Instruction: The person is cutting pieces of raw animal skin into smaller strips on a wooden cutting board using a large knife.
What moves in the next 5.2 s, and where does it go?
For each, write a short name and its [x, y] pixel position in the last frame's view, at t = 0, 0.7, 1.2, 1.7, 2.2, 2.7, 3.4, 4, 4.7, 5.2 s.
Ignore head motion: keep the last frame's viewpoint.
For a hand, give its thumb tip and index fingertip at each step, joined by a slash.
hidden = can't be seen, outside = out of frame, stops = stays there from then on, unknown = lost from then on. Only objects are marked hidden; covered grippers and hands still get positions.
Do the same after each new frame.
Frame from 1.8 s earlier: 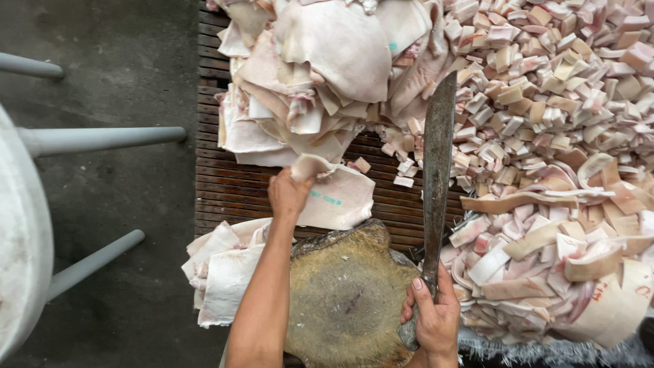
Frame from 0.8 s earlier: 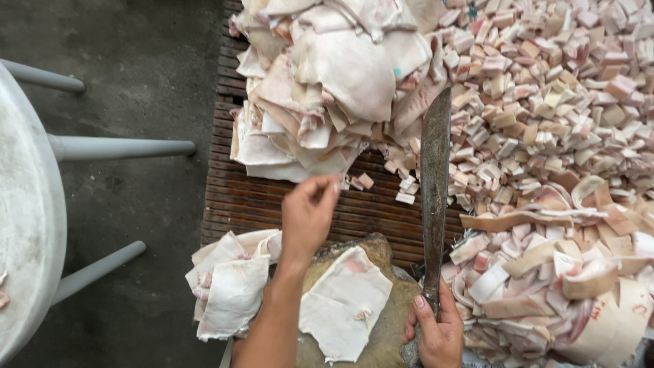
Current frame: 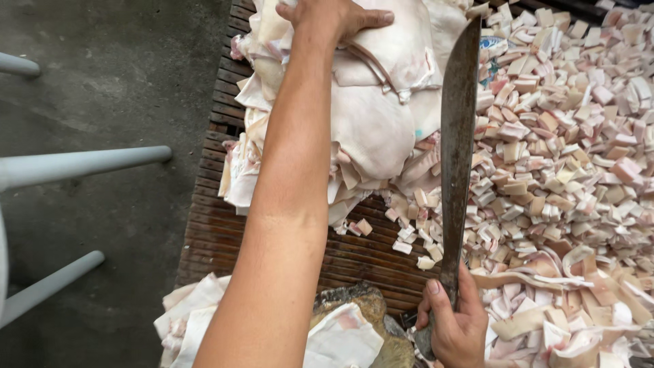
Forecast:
large machete-like knife: [456, 179] [446, 189] [440, 232] [467, 199] [427, 189] [427, 229] [443, 232] [433, 235] [394, 293] outside
white skin piece with blue stamp: [342, 342] [342, 342] [342, 342] [342, 342] [342, 342] [342, 342] [342, 342] [342, 342] [342, 342] [332, 367]
small curled cream skin piece: hidden [331, 124] [309, 235] [243, 243] [243, 243] [243, 243] [243, 243] [243, 243] [243, 243] hidden
large pale skin sheet with teal spot: [373, 128] [373, 128] [373, 128] [418, 106] [390, 114] [333, 198] [274, 262] stops
triangular white skin piece: hidden hidden hidden hidden [427, 81] [427, 81] [378, 109] [354, 204] [284, 253] [284, 253]
tan skin piece: hidden hidden hidden hidden hidden [430, 96] [430, 96] [399, 174] [345, 231] [345, 231]
right hand: [434, 282]/[450, 249] [421, 288]/[432, 258] [415, 326]/[425, 297] [428, 303]/[439, 276] [405, 278]/[417, 249] [407, 321]/[420, 287] [416, 322]/[427, 293] [407, 330]/[420, 296] outside/[391, 348] outside

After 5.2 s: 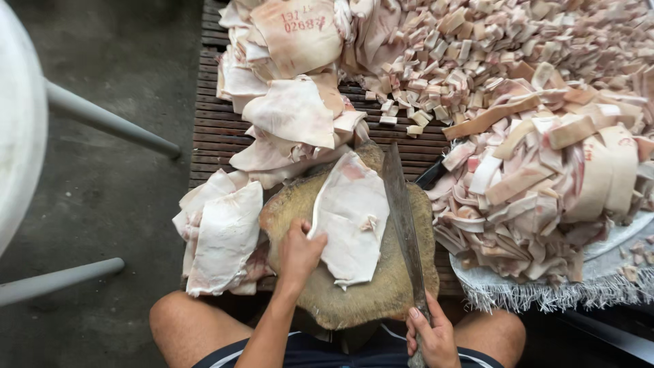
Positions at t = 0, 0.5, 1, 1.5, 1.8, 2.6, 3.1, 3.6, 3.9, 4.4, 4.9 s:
large machete-like knife: [408, 245] [429, 293] [428, 300] [385, 318] [442, 321] [397, 337] [600, 317] [414, 286] [379, 310] [390, 325] [416, 294]
white skin piece with blue stamp: [349, 219] [389, 229] [360, 292] [329, 296] [330, 292] [335, 281] [336, 285] [333, 275] [338, 273] [339, 268] [344, 295]
left hand: [323, 234]/[309, 229] [396, 263]/[385, 225] [330, 293]/[330, 273] [294, 310]/[294, 287] [291, 307]/[289, 283] [307, 283]/[305, 266] [303, 289]/[301, 270] [307, 277]/[306, 259] [310, 274]/[313, 260] [308, 271]/[309, 255] [334, 279]/[331, 255]
right hand: [413, 311]/[417, 284] [432, 348]/[431, 319] [432, 361]/[434, 329] outside/[396, 347] outside outside outside [414, 363]/[424, 328] outside/[393, 342] outside/[410, 364] [424, 356]/[429, 316]

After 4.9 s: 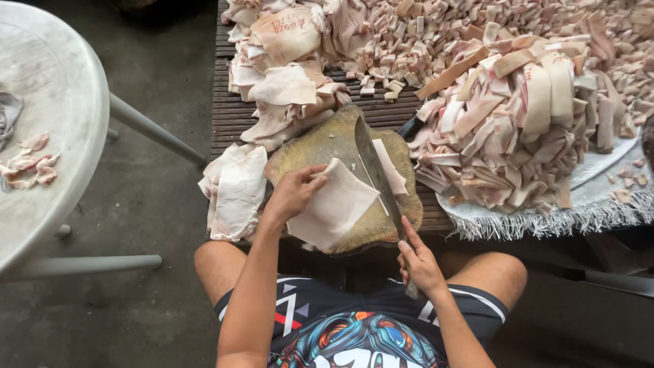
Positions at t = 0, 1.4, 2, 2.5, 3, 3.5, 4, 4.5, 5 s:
large machete-like knife: [387, 199] [377, 198] [358, 202] [368, 210] [375, 203] [380, 202] [379, 207] [373, 150] [359, 183]
white skin piece with blue stamp: [331, 205] [326, 205] [325, 203] [314, 202] [316, 197] [320, 177] [327, 189] [324, 196] [322, 207]
left hand: [318, 182]/[316, 170] [297, 205]/[299, 197] [299, 203]/[299, 197] [304, 203]/[302, 205] [313, 199]/[310, 184] [312, 187]/[299, 176] [321, 197]/[310, 197] [316, 219]/[316, 222] [315, 225]/[313, 219]
right hand: [399, 247]/[402, 220] [390, 254]/[394, 227] [374, 257]/[375, 230] [382, 255]/[384, 228] [390, 252]/[392, 223] [393, 252]/[396, 225] [391, 253]/[395, 225] [388, 277]/[404, 254] [384, 259]/[386, 226]

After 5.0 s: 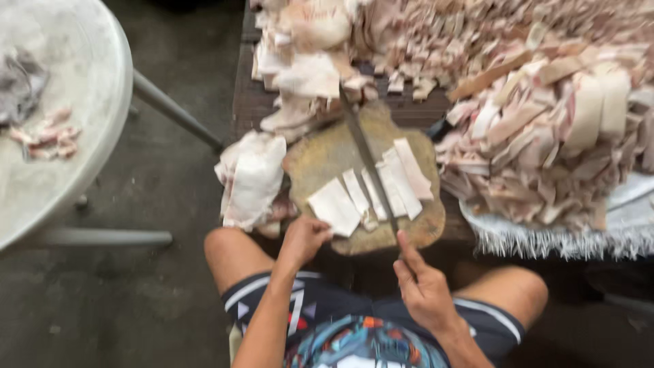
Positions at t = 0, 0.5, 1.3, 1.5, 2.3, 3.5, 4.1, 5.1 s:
large machete-like knife: [375, 184] [355, 192] [371, 202] [427, 179] [441, 202] [403, 198] [430, 186] [429, 200]
white skin piece with blue stamp: [334, 206] [326, 200] [338, 198] [384, 181] [369, 179] hidden hidden hidden
triangular white skin piece: [308, 77] [308, 77] [308, 77] [308, 77] [308, 77] [319, 81] [370, 173] [365, 186]
left hand: [326, 225]/[325, 218] [324, 232]/[322, 224] [344, 198]/[323, 201] [400, 170]/[348, 160] [370, 186]/[362, 171] [323, 79]/[315, 76] [337, 173]/[341, 166] [323, 190]/[323, 191]
right hand: [397, 265]/[401, 231] [379, 261]/[379, 232] [397, 271]/[398, 239] [431, 258]/[444, 227] [444, 271]/[458, 242] [408, 253]/[417, 229] [427, 234]/[439, 213] [429, 237]/[437, 217]

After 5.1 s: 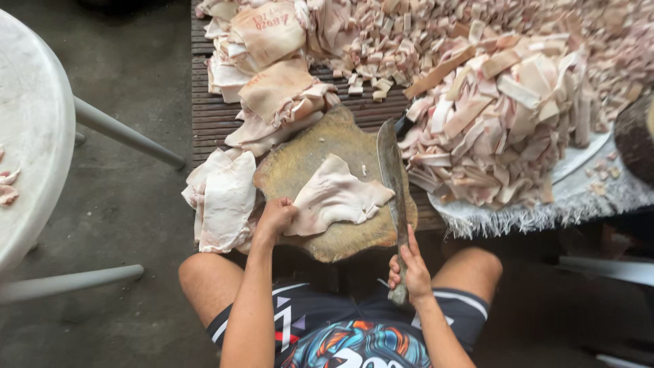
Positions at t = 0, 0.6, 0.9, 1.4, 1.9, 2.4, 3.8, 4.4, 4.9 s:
large machete-like knife: [398, 208] [392, 207] [393, 212] [395, 221] [396, 204] [396, 202] [344, 216] [430, 127] [361, 196]
triangular white skin piece: [335, 198] [335, 194] [334, 195] [332, 205] [305, 190] [312, 188] [320, 202] [321, 202] [317, 207]
left hand: [293, 207]/[293, 209] [308, 199]/[309, 198] [297, 197]/[305, 204] [298, 192]/[306, 192] [355, 189]/[328, 168] [307, 197]/[295, 196] [290, 201]/[284, 197] [282, 206]/[278, 195] [278, 207]/[273, 197]
right hand: [401, 244]/[408, 222] [402, 247]/[406, 224] [404, 250]/[408, 226] [407, 254]/[408, 230] [407, 245]/[409, 222] [407, 245]/[409, 222] [369, 269]/[366, 242] [401, 286]/[402, 269] [382, 264]/[384, 233]

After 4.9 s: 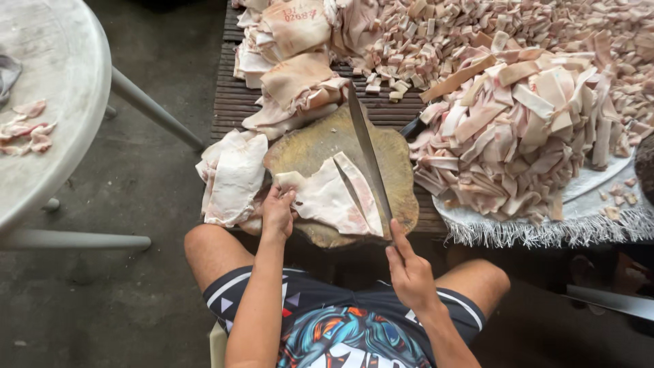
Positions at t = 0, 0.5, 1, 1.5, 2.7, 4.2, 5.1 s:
large machete-like knife: [377, 184] [369, 182] [364, 201] [345, 211] [350, 188] [352, 205] [347, 204]
triangular white skin piece: [329, 197] [325, 190] [326, 197] [318, 202] [313, 202] [299, 195] [327, 209]
left hand: [293, 191]/[289, 180] [294, 191]/[290, 179] [293, 188]/[288, 179] [294, 195]/[290, 184] [291, 191]/[284, 181] [286, 196]/[290, 185] [322, 212]/[315, 206]
right hand: [389, 253]/[395, 222] [386, 248]/[388, 220] [379, 263]/[381, 235] [366, 267]/[365, 241] [379, 258]/[380, 228] [376, 267]/[377, 239] [368, 266]/[369, 235]

